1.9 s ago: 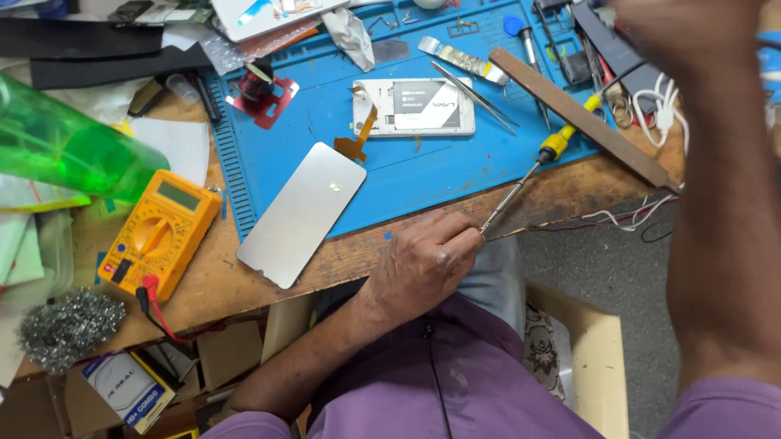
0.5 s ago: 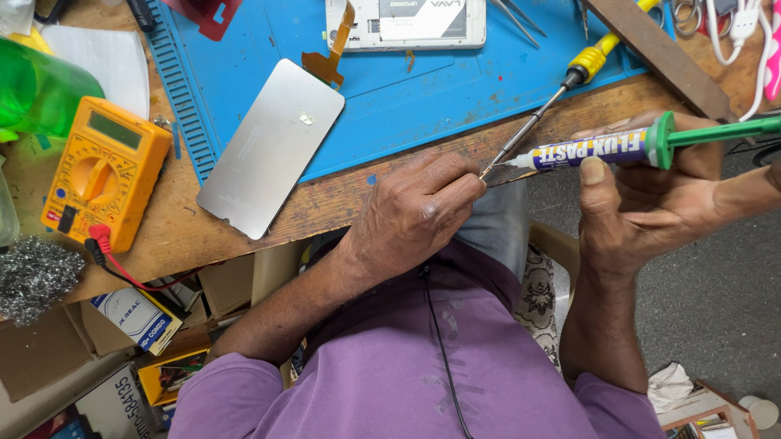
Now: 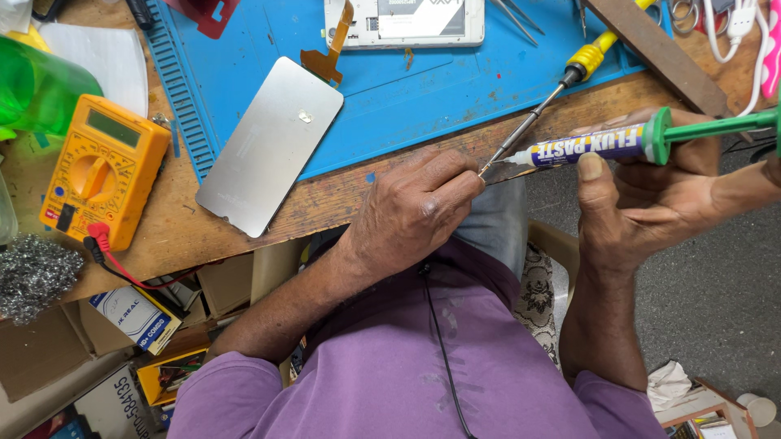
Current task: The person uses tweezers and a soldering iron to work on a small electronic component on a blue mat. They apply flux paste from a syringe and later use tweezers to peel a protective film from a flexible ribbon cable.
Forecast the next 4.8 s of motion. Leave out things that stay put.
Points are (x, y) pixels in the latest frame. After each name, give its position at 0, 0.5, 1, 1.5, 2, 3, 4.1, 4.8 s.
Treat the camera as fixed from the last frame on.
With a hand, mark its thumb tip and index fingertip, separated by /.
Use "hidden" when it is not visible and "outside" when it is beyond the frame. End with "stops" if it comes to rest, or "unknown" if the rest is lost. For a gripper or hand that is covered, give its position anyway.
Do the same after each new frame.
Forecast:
flux paste syringe with green plunger: (635, 140) (629, 184) (612, 185) (620, 182) outside hidden hidden hidden
metal tweezers: (515, 13) (515, 13) (515, 13) (515, 13) (515, 13) hidden (576, 180) (575, 176)
left hand: (477, 196)/(473, 190) (474, 192)/(471, 185) (471, 192)/(468, 183) (470, 191)/(467, 182) (460, 233)/(459, 226) (481, 183)/(478, 178) (478, 172)/(478, 161) (479, 169)/(478, 159)
right hand: (597, 169)/(757, 159) (585, 183)/(671, 165) (566, 186)/(732, 195) (577, 181)/(690, 179) outside outside (534, 168)/(565, 166) (532, 167)/(564, 162)

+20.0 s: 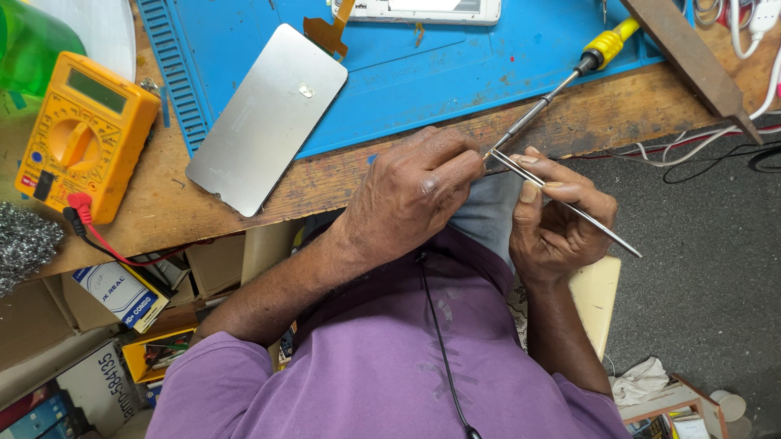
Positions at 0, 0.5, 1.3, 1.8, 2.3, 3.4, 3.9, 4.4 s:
metal tweezers: (566, 202) (571, 204) (709, 215) (740, 235) (764, 255) outside (742, 95) outside
yellow soldering iron: (603, 49) (603, 49) (603, 49) (603, 49) (603, 49) (603, 49) (624, 66) outside
flat rusty metal file: (683, 51) (683, 51) (683, 51) (683, 51) (683, 51) (671, 75) outside outside
tiny flex strip component: (486, 156) (485, 155) (488, 146) (497, 139) (492, 145) hidden hidden hidden
left hand: (476, 178)/(475, 171) (475, 177)/(477, 167) (463, 152)/(471, 145) (475, 137)/(473, 138) (465, 142)/(460, 143) outside unknown
right hand: (529, 182)/(557, 184) (534, 185)/(565, 185) (687, 203)/(698, 194) (726, 234)/(724, 214) (767, 249)/(747, 230) outside (701, 87)/(703, 118) outside

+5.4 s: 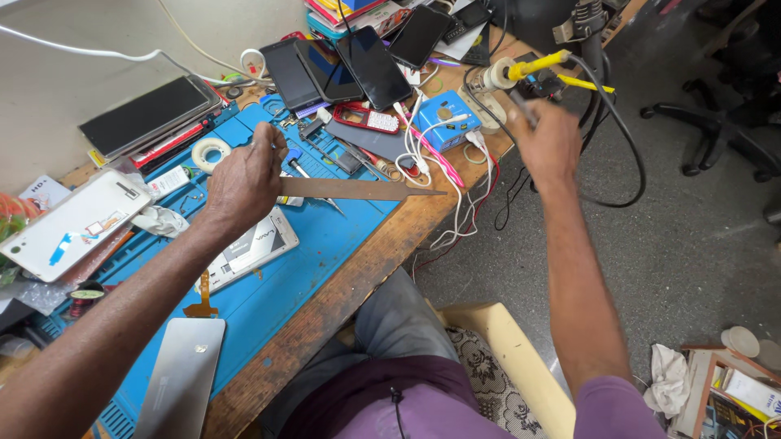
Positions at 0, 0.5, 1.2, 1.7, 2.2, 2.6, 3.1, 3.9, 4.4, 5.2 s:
metal tweezers: (522, 107) (485, 123) (493, 119) (376, 213) (216, 379) outside outside (327, 299) (385, 270) (250, 236)
flat rusty metal file: (342, 189) (350, 193) (347, 166) (316, 177) (138, 420) outside outside outside stops
tiny flex strip component: hidden hidden hidden hidden hidden hidden hidden (80, 410) (69, 314) hidden
left hand: (287, 152)/(274, 146) (294, 156)/(284, 149) (282, 138)/(278, 109) (179, 155)/(154, 120) unknown
right hand: (513, 112)/(522, 108) (497, 130)/(486, 120) (479, 138)/(488, 118) (329, 208)/(308, 176) (198, 427)/outside outside outside (337, 243)/(310, 306) (359, 265)/(359, 257) (251, 275)/(223, 246)

